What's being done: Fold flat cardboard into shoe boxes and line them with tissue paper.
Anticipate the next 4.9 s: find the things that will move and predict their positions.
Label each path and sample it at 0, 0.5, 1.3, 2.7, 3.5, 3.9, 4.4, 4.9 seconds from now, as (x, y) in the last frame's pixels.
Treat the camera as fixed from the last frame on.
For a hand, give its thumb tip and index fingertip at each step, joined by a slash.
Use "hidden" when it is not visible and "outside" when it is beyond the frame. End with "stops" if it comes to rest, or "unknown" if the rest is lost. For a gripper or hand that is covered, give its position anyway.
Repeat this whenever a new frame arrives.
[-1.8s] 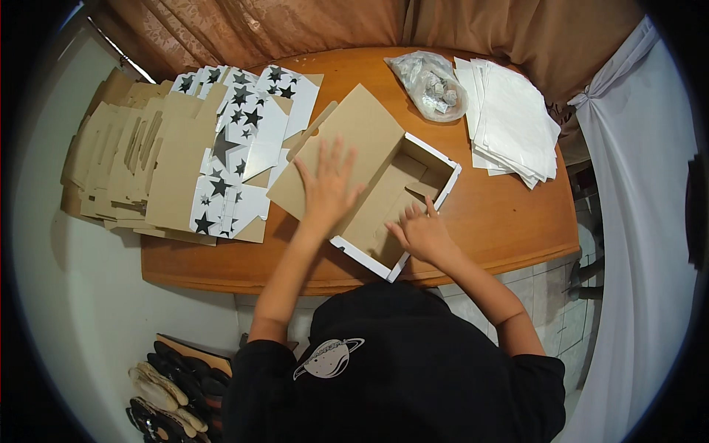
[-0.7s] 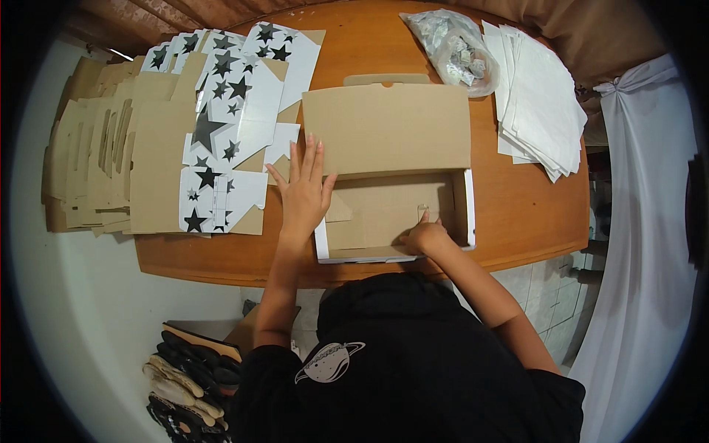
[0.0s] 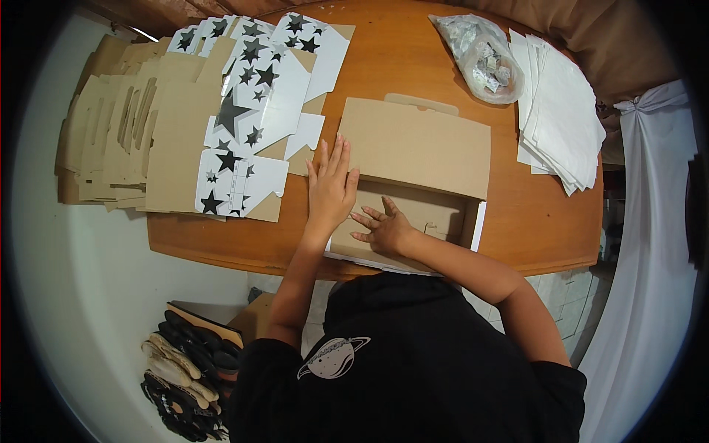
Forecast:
star-patterned shoe box: (410, 194) (428, 171) stops
white tissue paper sheet: (563, 111) (563, 111) (568, 117) (438, 160) (429, 154) (429, 155) (423, 163) (431, 171)
left hand: (357, 173)/(348, 143) (394, 160)/(371, 128) (523, 167)/(526, 140) (403, 162)/(395, 124) (404, 202)/(418, 170) (403, 225)/(423, 201) (393, 227)/(419, 196) (406, 220)/(424, 185)
right hand: (371, 246)/(357, 238) (453, 225)/(443, 205) (543, 158)/(551, 145) (411, 255)/(402, 237) (452, 190)/(445, 152) (442, 214)/(424, 188) (446, 217)/(431, 185) (452, 210)/(442, 183)

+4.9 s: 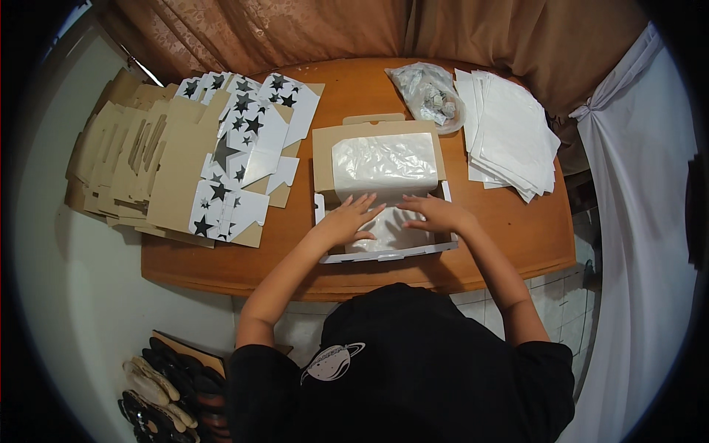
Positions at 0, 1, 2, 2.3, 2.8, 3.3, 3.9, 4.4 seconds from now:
white tissue paper sheet: (385, 193) (385, 193) (385, 193) (385, 193) (383, 190) (386, 207) (388, 223) (387, 218)
left hand: (370, 243)/(383, 210) (443, 133)/(438, 116) (306, 192)/(297, 180) (318, 171)/(315, 166) (345, 180)/(335, 161) (331, 196)/(341, 193) (346, 217)/(337, 194) (324, 177)/(309, 167)
right hand: (409, 228)/(399, 207) (433, 130)/(434, 118) (422, 198)/(420, 176) (438, 160)/(442, 146) (429, 173)/(440, 149) (439, 188)/(434, 184) (442, 207)/(448, 183) (443, 177)/(451, 157)

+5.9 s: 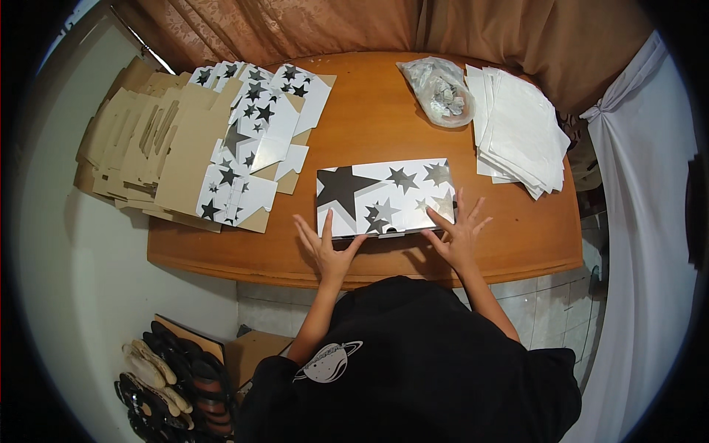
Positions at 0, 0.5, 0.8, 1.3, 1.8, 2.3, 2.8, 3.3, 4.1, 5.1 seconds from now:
star-patterned shoe box: (385, 198) (386, 198) (385, 199) (385, 199) (387, 194) (389, 196) (394, 192) (445, 209) (54, 162) hidden
left hand: (364, 237)/(329, 213) (380, 244)/(377, 231) (378, 242)/(377, 233) (377, 240)/(376, 232) (360, 182)/(360, 164) (406, 231)/(405, 170) (433, 232)/(463, 175) (429, 252)/(442, 134) (151, 277)/(66, 202) unknown
right hand: (424, 232)/(432, 212) (390, 239)/(387, 222) (391, 240)/(387, 224) (392, 235)/(388, 224) (375, 235)/(365, 210) (456, 215)/(455, 199) (446, 247)/(453, 212) (469, 184)/(436, 163) (236, 136)/(238, 23) unknown

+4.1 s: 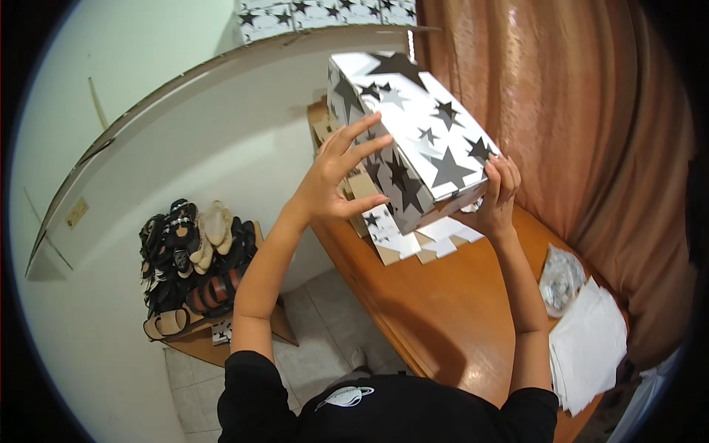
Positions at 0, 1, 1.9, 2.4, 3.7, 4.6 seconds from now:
star-patterned shoe box: (410, 138) outside outside outside hidden hidden
star-patterned cardboard box blank: (388, 227) (388, 227) (388, 227) (388, 227) (388, 227) (426, 221)
left hand: (383, 202)/(395, 149) (232, 43)/(218, 20) (259, 1)/outside (262, 14)/(252, 13) (303, 64)/(298, 44) (407, 251)/(402, 230)
right hand: (447, 200)/(485, 164) outside outside outside (310, 64)/(310, 48) (405, 275)/(418, 263)

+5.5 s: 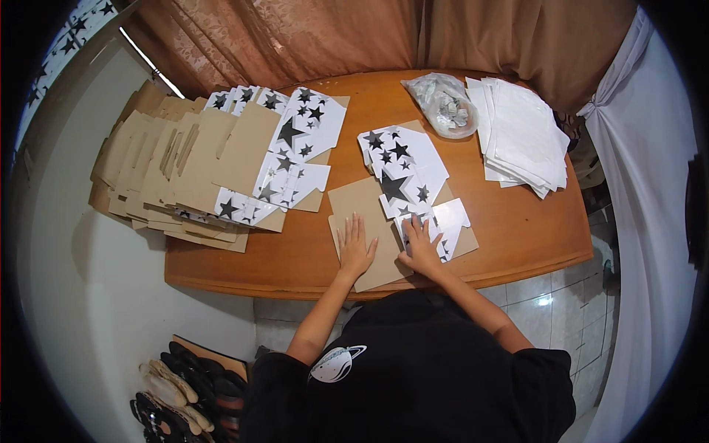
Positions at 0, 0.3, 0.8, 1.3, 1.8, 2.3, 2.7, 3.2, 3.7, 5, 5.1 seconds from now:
star-patterned cardboard box blank: (397, 205) (413, 205) (404, 193) (412, 178) (411, 197) (423, 198) stops
left hand: (378, 241)/(366, 219) (389, 228)/(366, 212) (372, 235)/(339, 229) (347, 174)/(321, 159) (351, 222)/(343, 214) (367, 208)/(355, 193) (364, 205)/(349, 193) (351, 206)/(343, 198) (360, 205)/(351, 196) stops
right hand: (401, 259)/(408, 221) (423, 258)/(410, 226) (418, 251)/(399, 243) (448, 205)/(442, 205) (461, 215)/(478, 183) (462, 196)/(471, 183) (459, 197)/(473, 184) (432, 224)/(442, 211) (389, 214)/(396, 214) (444, 199)/(450, 206) (445, 195)/(455, 205)

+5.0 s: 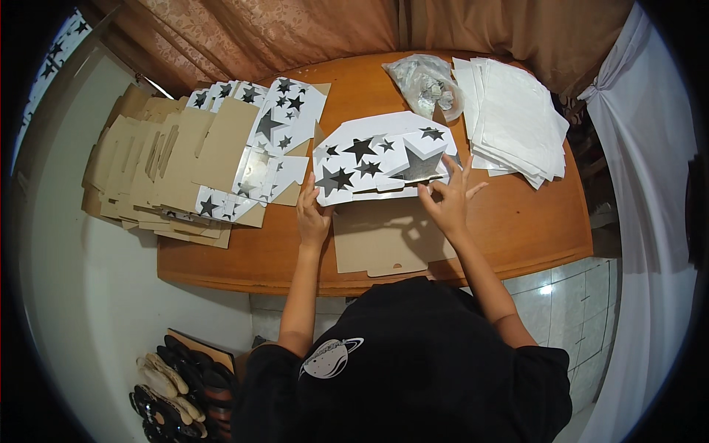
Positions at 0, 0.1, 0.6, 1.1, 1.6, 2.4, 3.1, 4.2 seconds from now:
star-patterned cardboard box blank: (388, 186) (389, 186) (390, 186) (389, 186) (385, 186) (381, 186) (383, 184) (395, 198)
left hand: (333, 200)/(317, 190) (336, 200)/(320, 190) (337, 200)/(322, 189) (329, 207)/(323, 185) (325, 195)/(316, 188) (318, 200)/(311, 192) (323, 204)/(313, 197) (334, 229)/(315, 221)
right hand: (420, 190)/(429, 197) (422, 185)/(435, 195) (428, 184)/(438, 177) (460, 185)/(455, 166) (451, 182)/(449, 163) (448, 185)/(443, 167) (449, 182)/(451, 171) (457, 217)/(464, 211)

